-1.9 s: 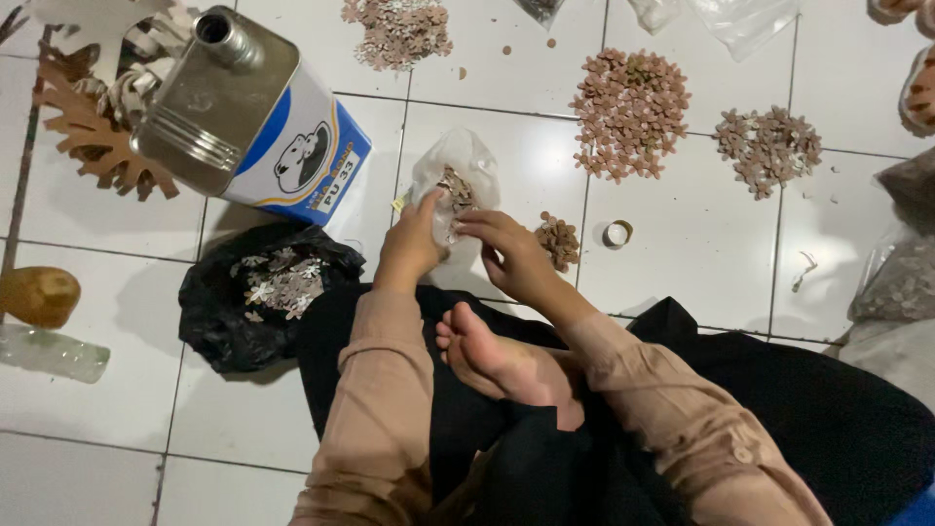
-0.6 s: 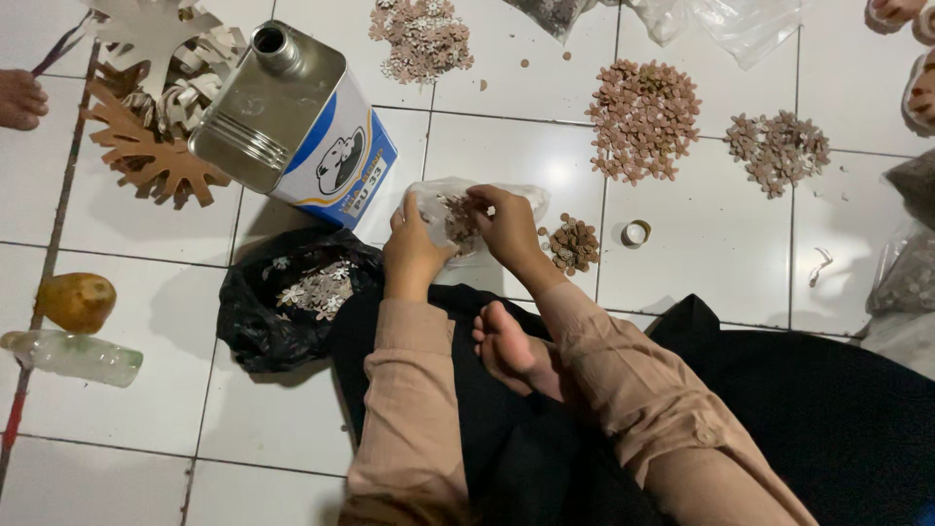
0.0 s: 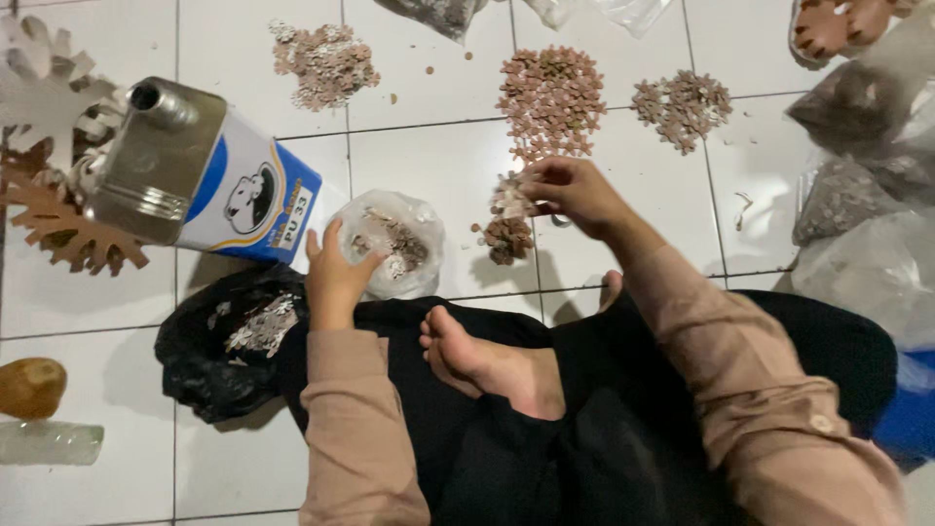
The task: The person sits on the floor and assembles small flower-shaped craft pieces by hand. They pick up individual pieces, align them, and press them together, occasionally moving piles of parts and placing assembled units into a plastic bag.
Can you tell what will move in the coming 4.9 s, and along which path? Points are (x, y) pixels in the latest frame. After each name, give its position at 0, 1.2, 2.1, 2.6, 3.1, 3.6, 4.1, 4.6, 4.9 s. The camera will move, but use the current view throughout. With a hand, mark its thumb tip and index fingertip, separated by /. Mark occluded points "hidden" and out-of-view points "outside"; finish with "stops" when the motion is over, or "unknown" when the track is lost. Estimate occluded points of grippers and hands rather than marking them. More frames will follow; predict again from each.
small bunch of pale flower cutouts: (511, 194) (605, 222) stops
large pile of pink flowers: (551, 102) (551, 102) (551, 102) (551, 102) (557, 86) (585, 83) (591, 92) (576, 101) (580, 99)
left hand: (382, 258)/(334, 218) (548, 243)/(548, 234) (522, 237)/(514, 206) (528, 236)/(523, 211) (524, 228)/(528, 201) (534, 223)/(541, 198) (533, 223)/(541, 201) (523, 219)/(530, 199) (520, 214)/(526, 197)
right hand: (531, 188)/(526, 180) (602, 221)/(607, 218) (599, 196)/(600, 175) (605, 128)/(609, 96) (489, 187)/(478, 139) (519, 155)/(509, 123) (510, 114)/(509, 86) (581, 115)/(584, 93) (596, 232)/(591, 230)

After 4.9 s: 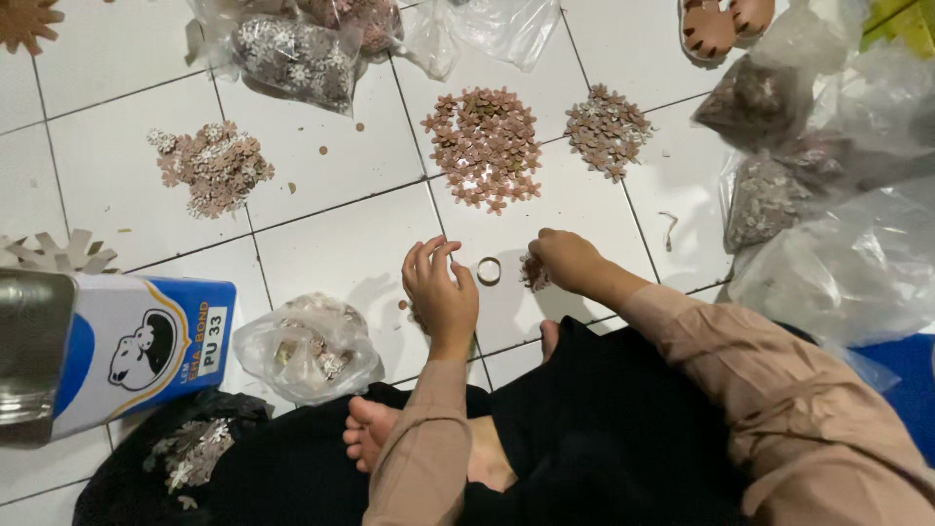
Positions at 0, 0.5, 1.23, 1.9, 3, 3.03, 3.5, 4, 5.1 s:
pink flower cutout: hidden hidden hidden hidden hidden hidden (559, 241) (553, 247) (458, 264)
left hand: (455, 267)/(457, 249) (448, 277)/(453, 266) (494, 283)/(495, 273) (486, 285)/(488, 278) (487, 287)/(490, 279) (487, 287)/(490, 279) (487, 289)/(490, 280) (492, 286)/(492, 278) (456, 267)/(451, 264)
right hand: (542, 259)/(537, 258) (541, 252)/(546, 242) (546, 245)/(548, 233) (546, 253)/(543, 242) (551, 250)/(550, 243) (551, 250)/(549, 244) (558, 243)/(551, 230) (551, 245)/(542, 228) (485, 278)/(490, 267)

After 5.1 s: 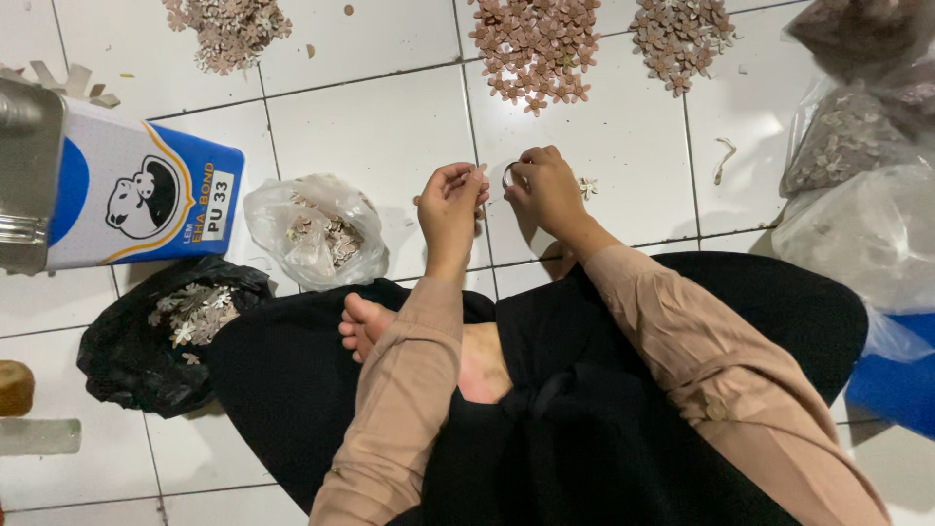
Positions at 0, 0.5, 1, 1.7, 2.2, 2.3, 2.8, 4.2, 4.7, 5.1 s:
pink flower cutout: (481, 171) (482, 172) (486, 172) (496, 173) (495, 168) (494, 167) (496, 164) (494, 167) (489, 166) (433, 153)
left hand: (479, 173)/(473, 170) (479, 173)/(474, 170) (480, 175)/(477, 168) (489, 175)/(481, 153) (490, 173)/(484, 150) (489, 173)/(483, 151) (487, 172)/(480, 148) (485, 173)/(478, 150) (480, 173)/(472, 152) (426, 165)/(415, 148)
right hand: (506, 193)/(514, 181) (506, 192)/(506, 178) (508, 200)/(517, 166) (522, 205)/(507, 173) (522, 206)/(500, 171) (525, 206)/(499, 168) (531, 200)/(501, 167) (540, 197)/(504, 170) (556, 170)/(543, 142) (486, 185)/(466, 162)

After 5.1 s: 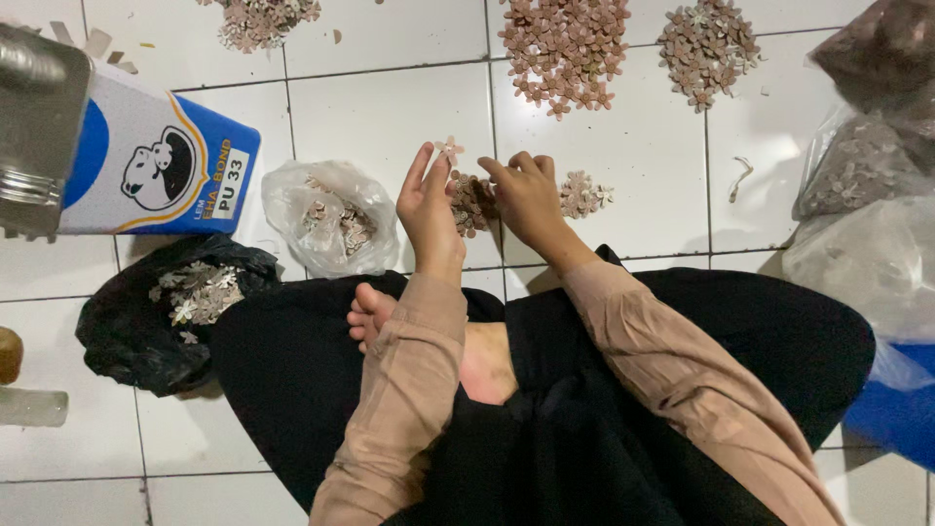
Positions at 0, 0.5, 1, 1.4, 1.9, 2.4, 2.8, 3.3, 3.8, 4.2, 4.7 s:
pink flower cutout: (450, 149) (461, 152) (479, 155) (480, 155) (481, 160) (481, 159) (482, 164) (499, 143) stops
left hand: (442, 161)/(431, 143) (452, 163)/(440, 144) (472, 168)/(459, 142) (475, 169)/(463, 142) (479, 165)/(457, 142) (458, 162)/(444, 133) (482, 167)/(451, 138) (453, 162)/(416, 142) (460, 162)/(458, 160) (485, 168)/(488, 166) (531, 195)/(532, 187)
right hand: (499, 186)/(481, 161) (489, 184)/(488, 140) (487, 168)/(501, 114) (487, 170)/(495, 116) (539, 151)/(543, 100) (538, 147)/(534, 108) (522, 151)/(520, 114) (516, 138)/(525, 115) (584, 176)/(584, 147) (601, 169)/(604, 140) (613, 176)/(612, 149)

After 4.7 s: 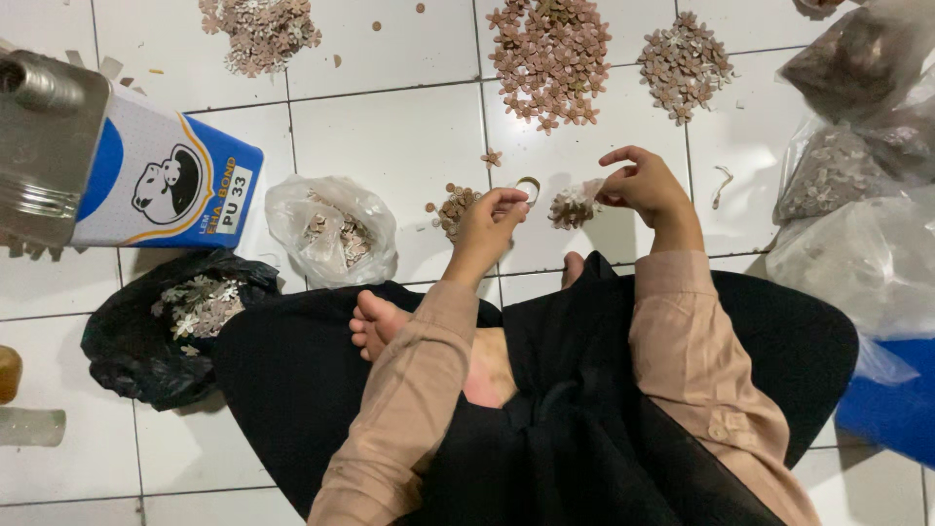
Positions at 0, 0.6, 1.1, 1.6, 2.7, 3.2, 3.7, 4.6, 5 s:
pink flower cutout: (592, 190) (576, 178) (521, 188) (497, 181) (498, 184) (507, 176) (503, 179) (496, 172) (495, 171)
left hand: (524, 207)/(525, 200) (517, 205)/(519, 198) (516, 193)/(512, 184) (493, 185)/(493, 182) (492, 185)/(489, 180) (496, 184)/(489, 161) (496, 183)/(487, 158) (489, 183)/(479, 161) (489, 182)/(479, 160)
right hand: (602, 188)/(601, 163) (579, 187)/(577, 166) (539, 182)/(539, 155) (524, 203)/(523, 188) (524, 211)/(527, 178) (541, 211)/(525, 183) (528, 209)/(512, 176) (543, 206)/(502, 175) (540, 209)/(501, 180)

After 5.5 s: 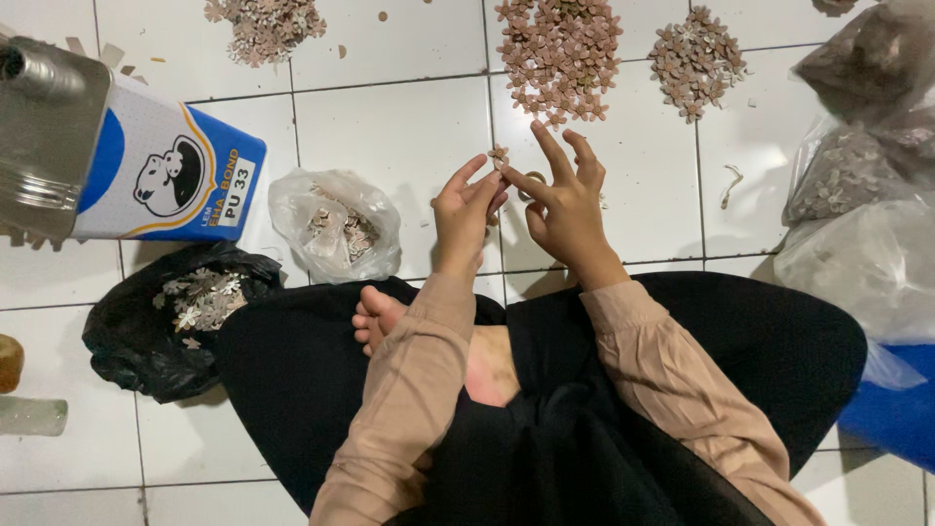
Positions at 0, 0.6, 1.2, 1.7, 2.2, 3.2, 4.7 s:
pink flower cutout: (498, 168) (502, 169) (502, 170) (496, 169) (457, 160) (484, 162) (481, 177)
left hand: (493, 177)/(486, 156) (494, 179)/(486, 156) (493, 179)/(484, 156) (481, 175)/(470, 154) (452, 171)/(437, 155) (479, 174)/(461, 149) (474, 174)/(469, 166)
right hand: (541, 205)/(506, 174) (541, 199)/(511, 171) (547, 200)/(511, 172) (547, 194)/(521, 165) (483, 195)/(471, 174) (495, 170)/(504, 142) (538, 174)/(527, 132)

